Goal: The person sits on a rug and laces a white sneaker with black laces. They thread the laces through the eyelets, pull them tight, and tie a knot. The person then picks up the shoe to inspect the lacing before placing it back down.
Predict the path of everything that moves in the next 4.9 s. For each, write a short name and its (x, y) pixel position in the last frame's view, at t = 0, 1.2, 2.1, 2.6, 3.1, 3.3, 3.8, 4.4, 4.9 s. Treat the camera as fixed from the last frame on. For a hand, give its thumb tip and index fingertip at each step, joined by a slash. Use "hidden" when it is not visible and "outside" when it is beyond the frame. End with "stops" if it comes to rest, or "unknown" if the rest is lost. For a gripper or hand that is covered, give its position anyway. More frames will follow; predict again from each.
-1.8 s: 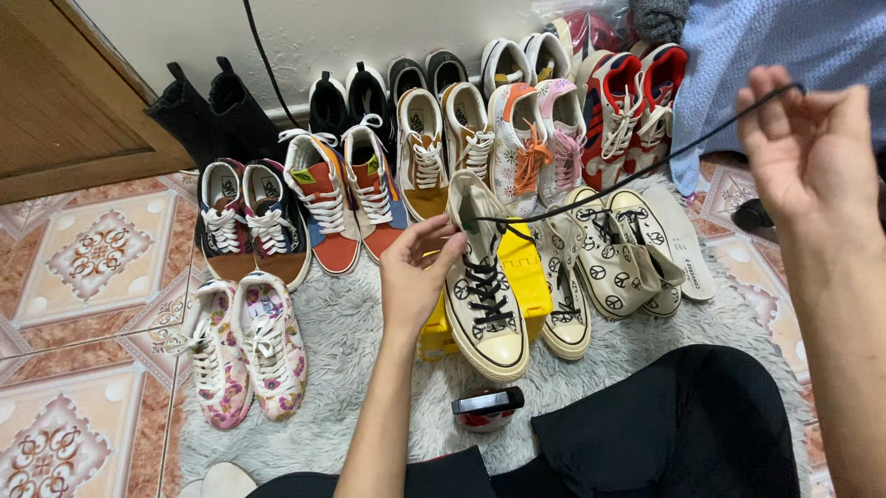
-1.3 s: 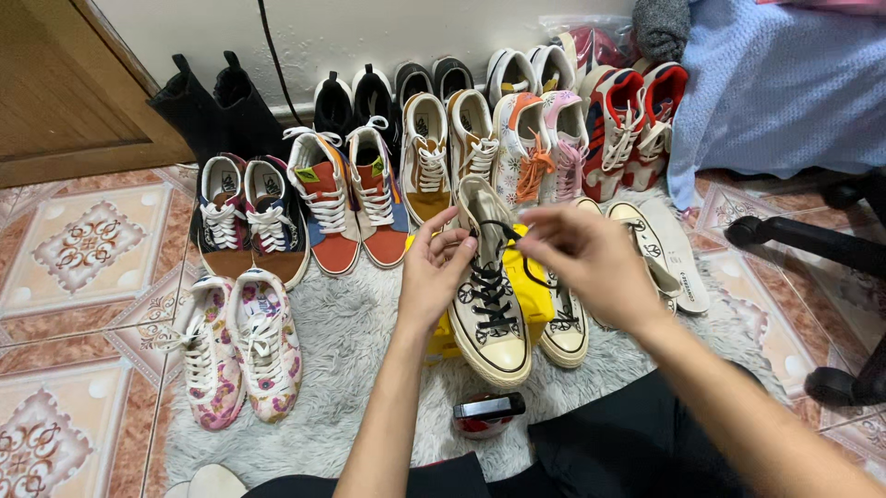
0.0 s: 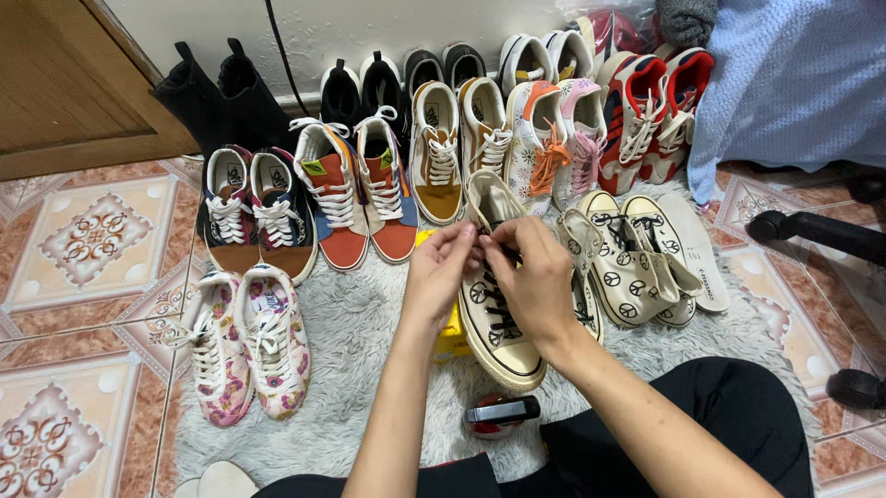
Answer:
white high-top sneaker with peace signs: (496, 307) (502, 292) (505, 280) (500, 285) stops
black shoelace: (493, 270) (489, 252) (469, 248) (496, 269) (496, 272) (496, 274) (495, 277) stops
left hand: (471, 232)/(471, 224) (410, 174)/(436, 185) (272, 129)/(287, 132) (462, 243)/(466, 216) (456, 227)/(459, 225) (459, 223)/(459, 221) (461, 220)/(459, 217) (468, 218)/(464, 216) (468, 272)/(466, 260)
right hand: (489, 239)/(497, 243) (479, 205)/(484, 200) (477, 207)/(485, 212) (481, 216)/(471, 224) (473, 236)/(479, 240) (477, 235)/(485, 247) (487, 242)/(490, 249) (483, 221)/(489, 233) (544, 264)/(537, 257)

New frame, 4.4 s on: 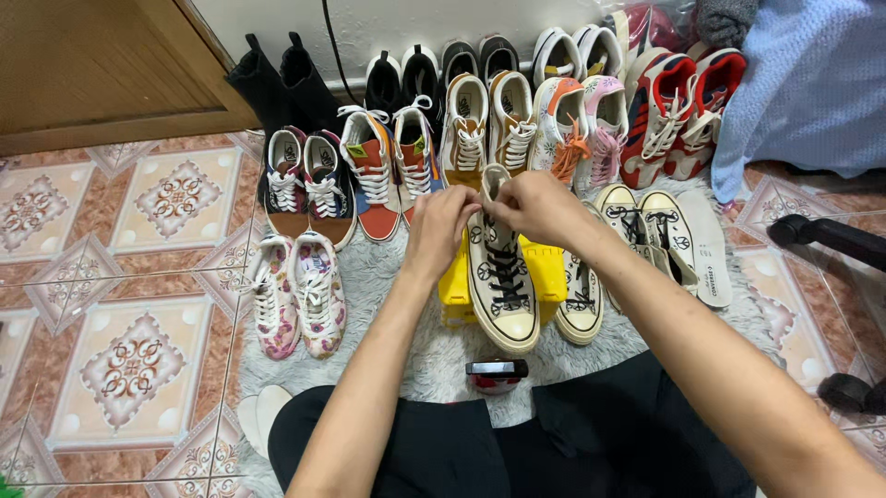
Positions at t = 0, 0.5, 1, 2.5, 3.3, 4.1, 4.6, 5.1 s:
white high-top sneaker with peace signs: (503, 270) (504, 267) (514, 284) (499, 277) (508, 246) (508, 270) (522, 273) (523, 277)
black shoelace: (503, 260) (504, 263) (516, 281) (499, 271) (509, 247) (514, 268) (527, 272) (526, 276)
left hand: (484, 208)/(480, 206) (480, 254)/(479, 243) (521, 251)/(502, 248) (498, 223)/(490, 221) (508, 166)/(506, 168) (457, 259)/(453, 245) (458, 280)/(470, 272) (490, 283)/(471, 302)
right hand: (494, 213)/(500, 223) (545, 252)/(541, 245) (508, 317)/(533, 276) (524, 325)/(541, 299) (530, 308)/(548, 274) (575, 284)/(578, 269) (568, 288)/(588, 255) (576, 277)/(591, 244)

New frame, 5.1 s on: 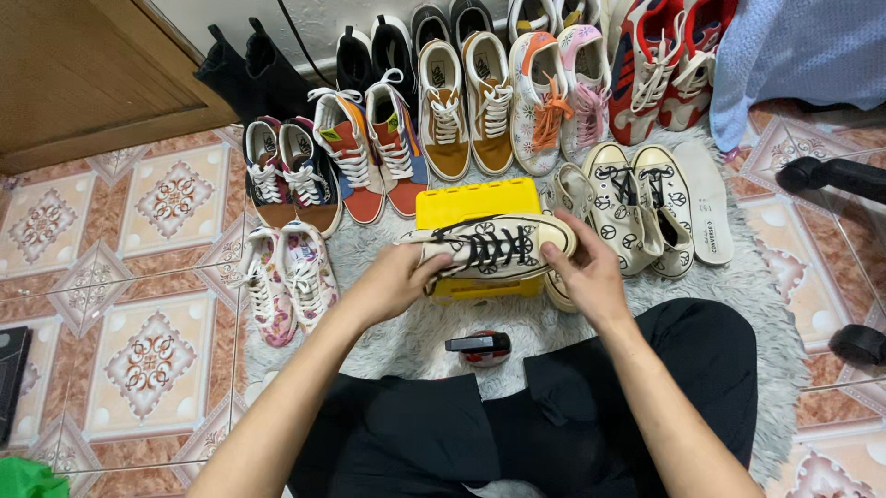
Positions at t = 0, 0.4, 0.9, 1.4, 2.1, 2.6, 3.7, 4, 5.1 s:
white high-top sneaker with peace signs: (487, 249) (476, 231) (474, 240) (478, 242) (474, 238) (468, 228) (484, 239) (483, 248) (483, 232)
black shoelace: (493, 248) (479, 231) (479, 238) (484, 241) (479, 236) (471, 226) (488, 237) (487, 247) (486, 232)
left hand: (453, 258)/(438, 278) (412, 272)/(433, 265) (420, 266)/(423, 286) (439, 268)/(433, 250) (475, 262)/(445, 281) (448, 237)/(446, 244) (452, 284)/(464, 280) (463, 277)/(467, 276) (480, 156)/(460, 183)
right hand: (545, 244)/(561, 209) (533, 217)/(545, 173) (533, 220)/(542, 177) (538, 234)/(552, 193) (535, 211)/(539, 171) (511, 185)/(515, 143) (535, 190)/(534, 153) (531, 200)/(531, 165) (524, 280)/(540, 263)

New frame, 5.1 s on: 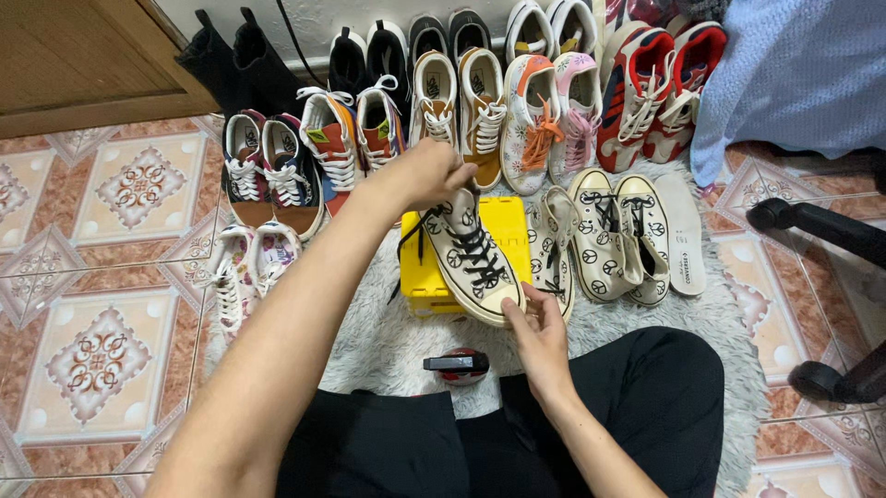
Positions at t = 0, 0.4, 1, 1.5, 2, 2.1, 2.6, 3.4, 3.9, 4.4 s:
black shoelace: (473, 252) (468, 253) (467, 262) (471, 258) (458, 240) (457, 242) (474, 244) (474, 251) stops
left hand: (473, 175)/(451, 200) (452, 204)/(441, 203) (443, 196)/(449, 200) (477, 211)/(470, 197) (444, 215)/(442, 202) (445, 216)/(442, 204) (471, 216)/(463, 200) (473, 214)/(473, 212) (486, 199)/(487, 194) (483, 195)/(486, 193)
right hand: (509, 304)/(525, 287) (492, 299)/(512, 280) (489, 226)/(490, 210) (479, 213)/(474, 205) (471, 215)/(473, 212) (477, 209)/(475, 214) (505, 198)/(506, 193) (487, 208)/(485, 207) (494, 209)/(494, 209) (491, 203)/(491, 193)

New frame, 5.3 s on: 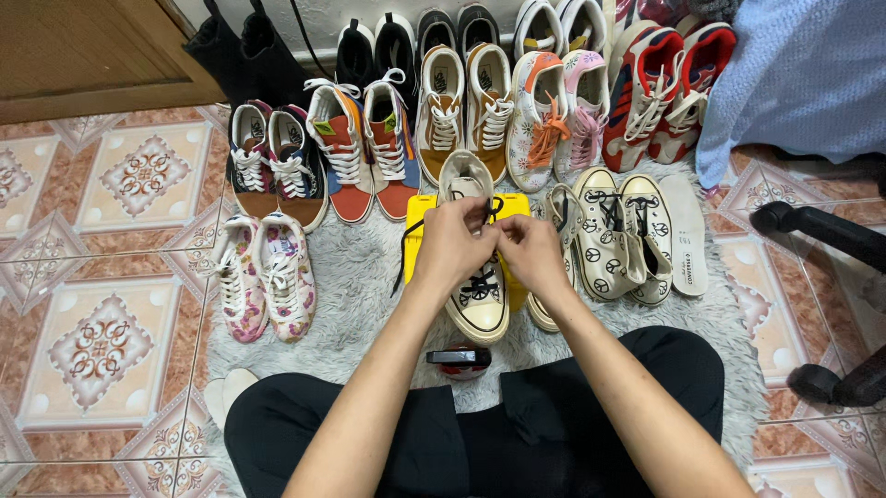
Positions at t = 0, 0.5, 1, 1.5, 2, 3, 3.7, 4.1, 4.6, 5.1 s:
black shoelace: (485, 249) (484, 242) (480, 249) (469, 246) (464, 252) (466, 249) (463, 249) (460, 253) (454, 245) (457, 246)
left hand: (489, 226)/(491, 204) (479, 216)/(481, 205) (491, 217)/(478, 191) (415, 228)/(407, 212) (442, 229)/(442, 214) (445, 216)/(444, 215) (440, 218)/(439, 214) (436, 220)/(436, 213) (424, 226)/(424, 213) (429, 226)/(431, 221)
right hand: (491, 230)/(491, 232) (492, 249)/(495, 253) (499, 216)/(493, 196) (513, 234)/(511, 223) (466, 216)/(452, 208) (459, 182)/(474, 192) (458, 194)/(471, 191) (447, 223)/(443, 219) stops

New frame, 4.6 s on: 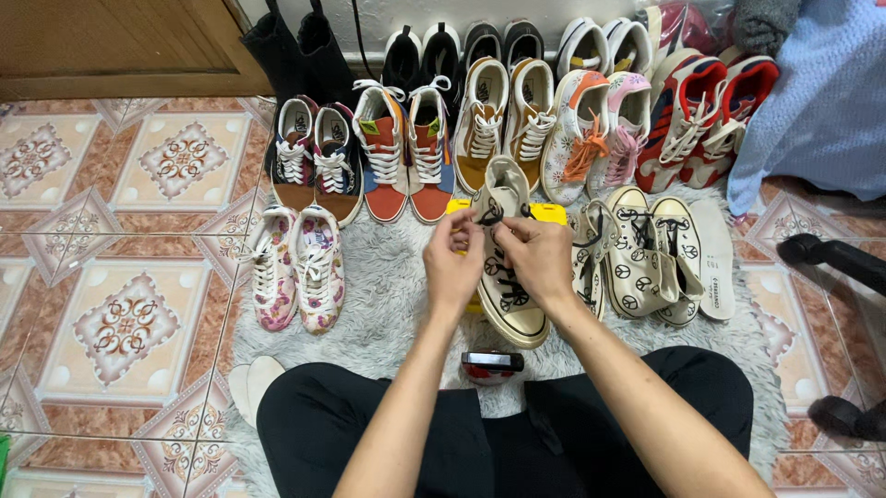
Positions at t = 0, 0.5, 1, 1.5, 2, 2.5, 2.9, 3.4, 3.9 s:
black shoelace: (501, 249) (503, 249) (504, 253) (508, 257) (506, 256) (511, 256) (512, 258) (507, 259) (514, 262)
left hand: (473, 228)/(474, 215) (479, 228)/(479, 224) (467, 210)/(491, 205) (474, 205)/(489, 205) (479, 202)/(493, 203) (472, 234)/(472, 232) (497, 236)/(496, 239) (498, 262)/(494, 268) (495, 247)/(486, 249)
right hand: (499, 227)/(491, 223) (499, 231)/(494, 223) (501, 228)/(487, 216) (496, 230)/(492, 227) (505, 224)/(500, 219) (546, 253)/(540, 247) (539, 273)/(532, 264) (511, 239)/(506, 234) (525, 241)/(532, 248)

